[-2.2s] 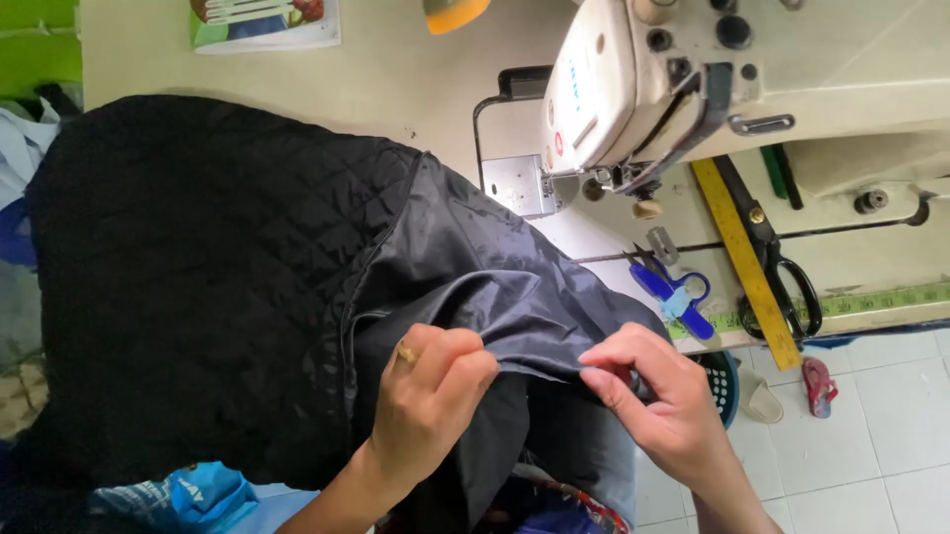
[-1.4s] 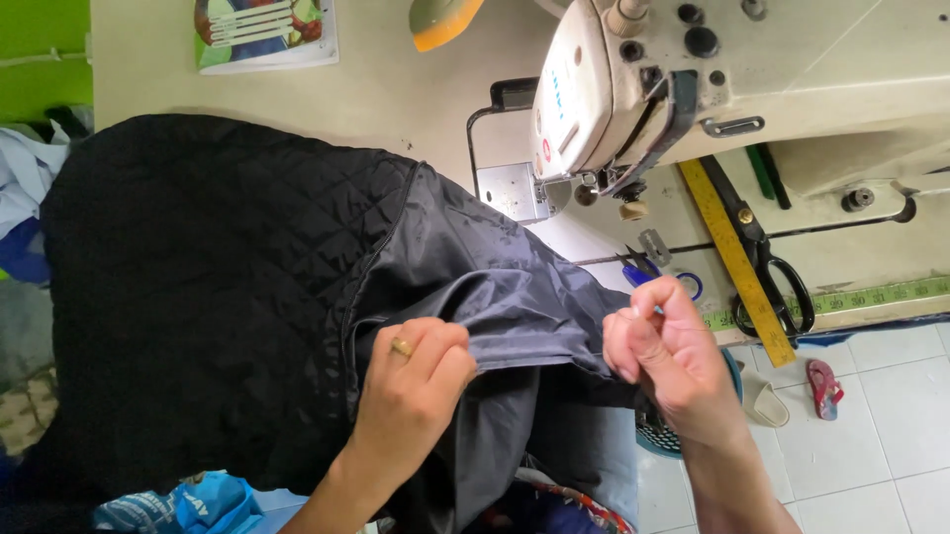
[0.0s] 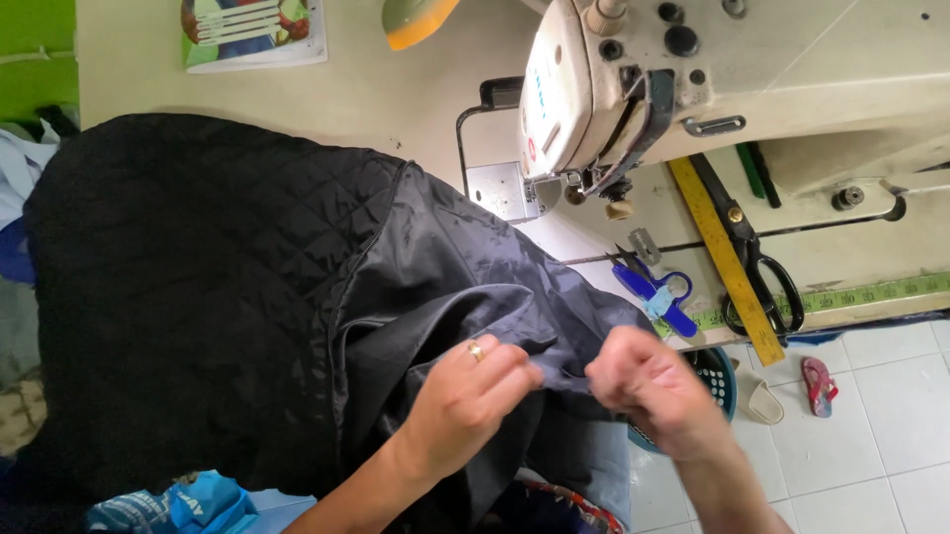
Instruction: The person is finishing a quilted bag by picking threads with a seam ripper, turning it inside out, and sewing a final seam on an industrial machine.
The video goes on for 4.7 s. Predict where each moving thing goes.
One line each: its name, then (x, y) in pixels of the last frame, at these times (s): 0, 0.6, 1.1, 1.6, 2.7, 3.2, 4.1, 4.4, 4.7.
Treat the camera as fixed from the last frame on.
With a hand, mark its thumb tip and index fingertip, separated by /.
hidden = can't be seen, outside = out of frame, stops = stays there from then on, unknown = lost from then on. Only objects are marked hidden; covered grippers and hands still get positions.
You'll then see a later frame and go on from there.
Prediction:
left hand: (532, 366)/(533, 379) (492, 354)/(495, 356) (474, 366)/(471, 384) (524, 374)/(540, 382) (471, 351)/(471, 372) (476, 369)/(477, 385) (507, 385)/(514, 398) (502, 381)/(504, 405) (496, 374)/(498, 401)
right hand: (619, 365)/(625, 391) (728, 442)/(726, 407) (601, 330)/(612, 340) (550, 385)/(549, 379) (752, 311)/(746, 321) (696, 414)/(693, 364) (575, 407)/(571, 396) (531, 399)/(533, 395) (563, 384)/(567, 394)

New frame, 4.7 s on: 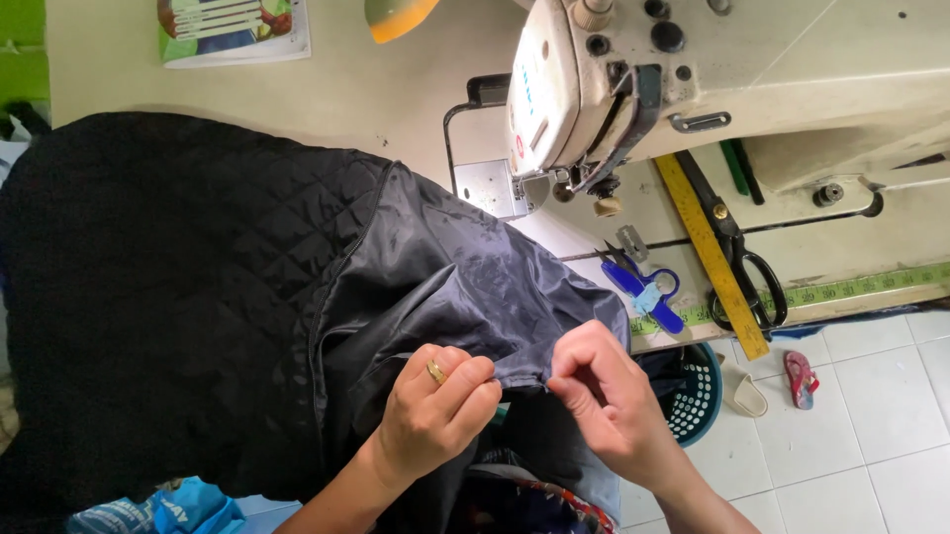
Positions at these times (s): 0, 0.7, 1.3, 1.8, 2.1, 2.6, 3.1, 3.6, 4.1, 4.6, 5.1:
blue thread snips: (641, 291) (641, 291) (641, 291) (638, 278) (642, 340) (600, 362) (611, 355) (592, 358) (589, 362) (639, 295) (616, 400)
left hand: (484, 366)/(487, 394) (490, 362)/(487, 395) (532, 337)/(536, 316) (519, 321)/(538, 322) (518, 332)/(546, 323) (520, 359)/(556, 321) (515, 360)/(556, 323) (537, 371)/(573, 345) (536, 367)/(573, 346) (529, 362)/(573, 344) (536, 384)/(586, 385)
right hand: (551, 375)/(555, 385) (576, 354)/(577, 362) (575, 283)/(576, 292) (615, 280)/(647, 263) (613, 348)/(608, 307) (568, 366)/(558, 346) (578, 360)/(563, 342) (583, 364)/(589, 377) (584, 369)/(572, 376) (636, 312)/(614, 308) (612, 395)/(599, 416)

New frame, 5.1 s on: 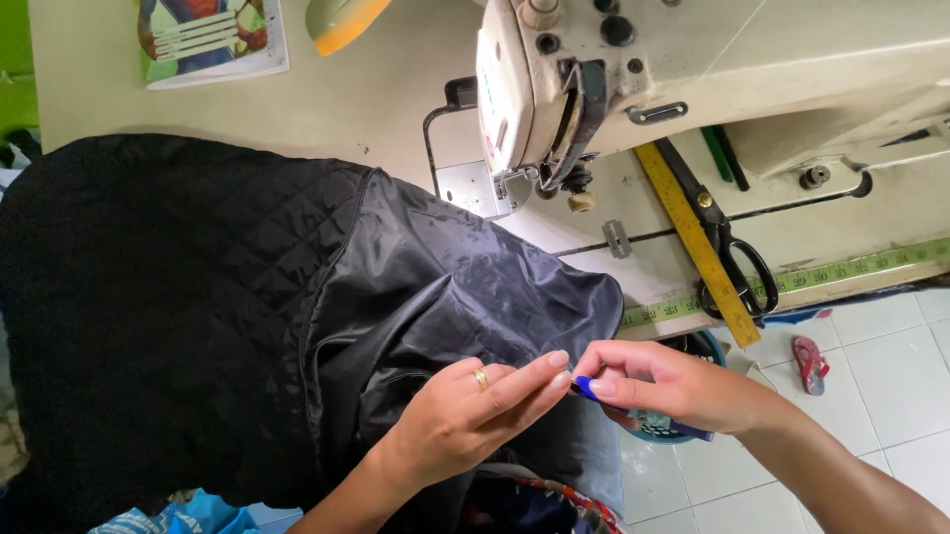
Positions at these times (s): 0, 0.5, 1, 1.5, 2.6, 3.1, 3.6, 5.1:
black quilted bag with satin lining: (289, 323) (291, 322) (291, 320) (283, 325) (280, 339) (266, 390) (274, 420) (373, 349)
blue thread snips: (597, 390) (596, 389) (582, 378) (635, 239) (652, 259) stops
left hand: (516, 377)/(562, 376) (520, 384)/(559, 375) (527, 405)/(566, 388) (508, 346)/(522, 292) (501, 407)/(473, 408) (476, 473)/(459, 469) (420, 423)/(409, 433) outside
right hand: (590, 385)/(581, 406) (593, 383)/(582, 403) (582, 375)/(569, 387) (619, 254)/(627, 224) (483, 449)/(485, 430) (539, 447)/(535, 440) (602, 441)/(612, 453) (617, 474)/(611, 459)

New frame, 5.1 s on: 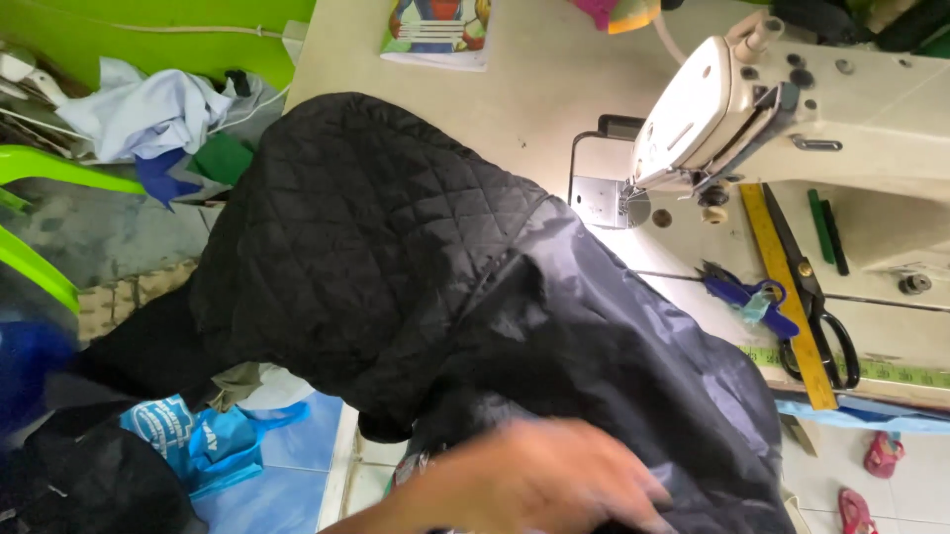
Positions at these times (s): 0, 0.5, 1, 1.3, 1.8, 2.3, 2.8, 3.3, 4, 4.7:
black quilted bag with satin lining: (468, 311) (461, 316) (450, 346) (594, 379) (553, 358) (512, 351) (503, 334) (530, 271) (510, 236) (478, 258)
left hand: (586, 512)/(645, 517) (661, 474)/(711, 461) (510, 360)/(531, 352) (340, 290)/(355, 270) (610, 498)/(599, 499) (479, 300)/(462, 299) (449, 243)/(485, 252) (350, 232)/(341, 212) (513, 202)/(488, 229) (483, 224)/(476, 227)

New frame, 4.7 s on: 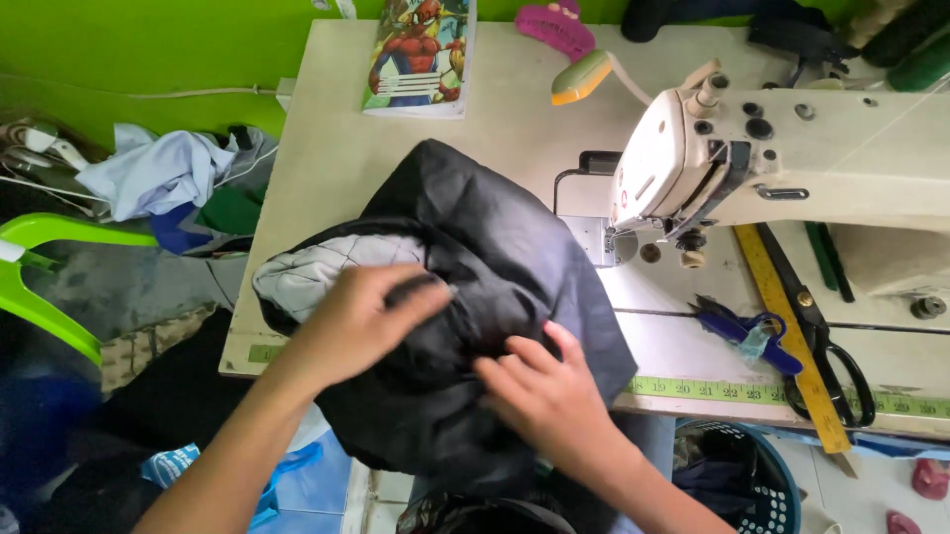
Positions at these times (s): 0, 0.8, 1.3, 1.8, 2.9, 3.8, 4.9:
black quilted bag with satin lining: (453, 319) (399, 275) (415, 271) (430, 282) (447, 299) (416, 247) (426, 284)
left hand: (450, 291)/(449, 288) (411, 493)/(459, 460) (467, 223)/(495, 156) (441, 216)/(448, 216) (495, 249)/(483, 255) (443, 269)/(421, 208) (449, 166)/(459, 144)
right hand: (481, 388)/(482, 366) (495, 292)/(514, 251) (514, 308)/(511, 256) (491, 320)/(482, 311) (523, 397)/(470, 367) (573, 326)/(574, 308) (552, 351)/(528, 346)

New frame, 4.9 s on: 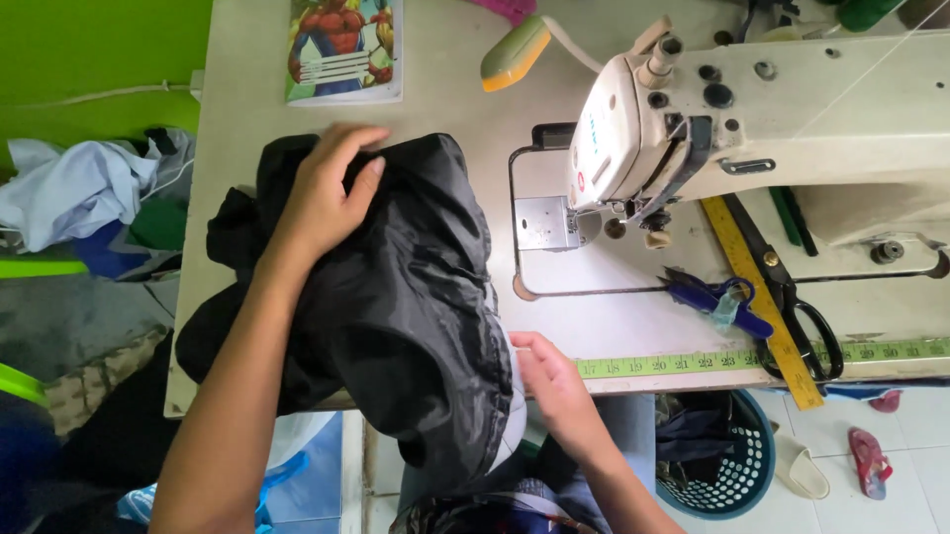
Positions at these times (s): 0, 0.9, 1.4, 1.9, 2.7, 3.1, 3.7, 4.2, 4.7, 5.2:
black quilted bag with satin lining: (371, 297) (385, 255) (379, 250) (353, 254) (348, 258) (355, 251) (354, 242) (359, 245) stops
left hand: (377, 161)/(385, 134) (464, 326)/(464, 327) (441, 328)/(448, 339) (430, 371)/(413, 352) (392, 353)/(398, 344) (401, 340)/(403, 339) (392, 352)/(402, 331) (419, 349)/(415, 340) (414, 360)/(417, 370) (432, 359)/(433, 366)
right hand: (518, 349)/(493, 344) (478, 368)/(498, 373) (468, 305)/(480, 272) (452, 261)/(463, 258) (513, 305)/(504, 291) (437, 266)/(423, 260) (442, 323)/(438, 322) (458, 316)/(444, 319) (431, 350)/(440, 348) (451, 345)/(458, 350)

